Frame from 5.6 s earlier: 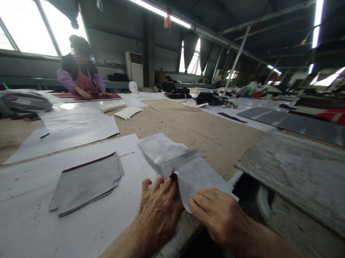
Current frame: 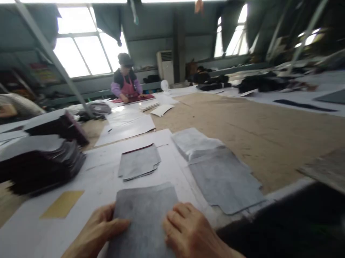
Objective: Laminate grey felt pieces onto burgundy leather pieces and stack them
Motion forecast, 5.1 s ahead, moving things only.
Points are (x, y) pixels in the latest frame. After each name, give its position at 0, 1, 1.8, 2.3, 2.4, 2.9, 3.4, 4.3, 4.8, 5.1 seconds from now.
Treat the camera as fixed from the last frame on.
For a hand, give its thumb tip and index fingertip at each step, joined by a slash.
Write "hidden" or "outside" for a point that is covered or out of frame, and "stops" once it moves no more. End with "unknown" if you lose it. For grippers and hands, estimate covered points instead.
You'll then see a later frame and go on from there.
grey felt-backed burgundy leather piece: (147, 224) (153, 220) (150, 217) (154, 220) (155, 220) (152, 221) (149, 222) (138, 225) (135, 228) (131, 225)
left hand: (133, 223)/(137, 213) (159, 189)/(165, 185) (164, 192)/(169, 188) (165, 192)/(169, 192) (163, 193)/(167, 191) (145, 201)/(153, 193) (144, 198)/(153, 193) (127, 201)/(139, 194) (125, 204)/(136, 197) (122, 204)/(131, 201)
right hand: (162, 232)/(162, 232) (180, 203)/(169, 204) (181, 195)/(171, 193) (177, 194)/(168, 189) (177, 195)/(167, 190) (175, 199)/(166, 191) (176, 189)/(165, 188) (159, 197)/(151, 192) (154, 199)/(145, 194) (137, 203)/(133, 205)

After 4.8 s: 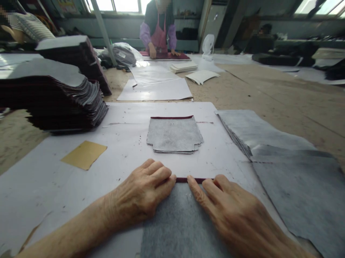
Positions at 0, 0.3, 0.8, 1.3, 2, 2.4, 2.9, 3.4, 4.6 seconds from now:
grey felt-backed burgundy leather piece: (181, 222) (177, 218) (178, 213) (178, 208) (178, 211) (179, 204) (181, 194) (180, 167) (166, 138)
left hand: (166, 185)/(179, 180) (162, 183)/(173, 182) (150, 183)/(165, 178) (147, 213)/(160, 200) (146, 212)/(157, 203) (141, 208)/(155, 193) unknown
right hand: (212, 196)/(191, 179) (185, 192)/(173, 187) (184, 190)/(165, 177) (186, 187)/(157, 175) (186, 186)/(150, 179) (190, 183)/(184, 184) (219, 196)/(219, 203) (209, 131)/(218, 140) (208, 109)/(208, 106)

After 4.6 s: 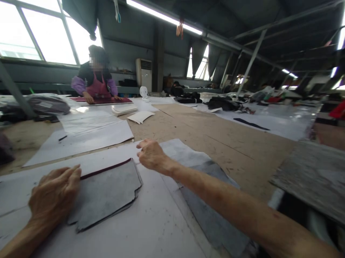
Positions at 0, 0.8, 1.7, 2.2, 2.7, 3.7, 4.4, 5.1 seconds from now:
grey felt-backed burgundy leather piece: (218, 215) (218, 215) hidden hidden outside outside outside outside
left hand: (74, 173)/(77, 167) (191, 246)/(202, 239) (212, 215)/(210, 206) (158, 185)/(174, 202) outside (104, 246)/(126, 236) (105, 248)/(127, 235) (103, 246)/(128, 234)
right hand: (136, 153)/(137, 149) (226, 242)/(224, 238) unknown

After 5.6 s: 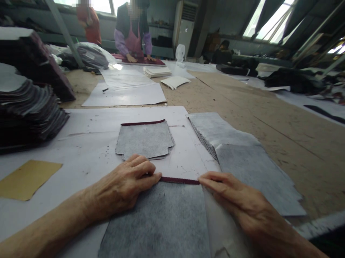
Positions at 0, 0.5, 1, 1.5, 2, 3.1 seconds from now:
grey felt-backed burgundy leather piece: (159, 221) (153, 223) (153, 218) (151, 213) (151, 207) (153, 217)
left hand: (145, 177)/(164, 179) (149, 181)/(164, 178) (130, 175)/(145, 177) (132, 181)/(141, 182) (120, 208)/(138, 195) (115, 199)/(130, 180)
right hand: (221, 191)/(202, 181) (174, 187)/(160, 184) (177, 186)/(156, 177) (158, 183)/(147, 184) (157, 180)/(136, 170) (160, 180)/(158, 183)

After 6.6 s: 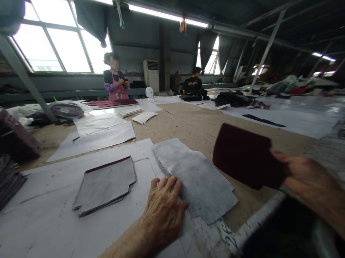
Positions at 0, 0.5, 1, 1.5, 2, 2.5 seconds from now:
grey felt-backed burgundy leather piece: (187, 188) (180, 187) outside outside outside outside
left hand: (184, 202)/(185, 187) (132, 169)/(151, 190) (97, 227)/(106, 217) (98, 221)/(112, 209) (95, 216)/(112, 197) (92, 226)/(111, 219)

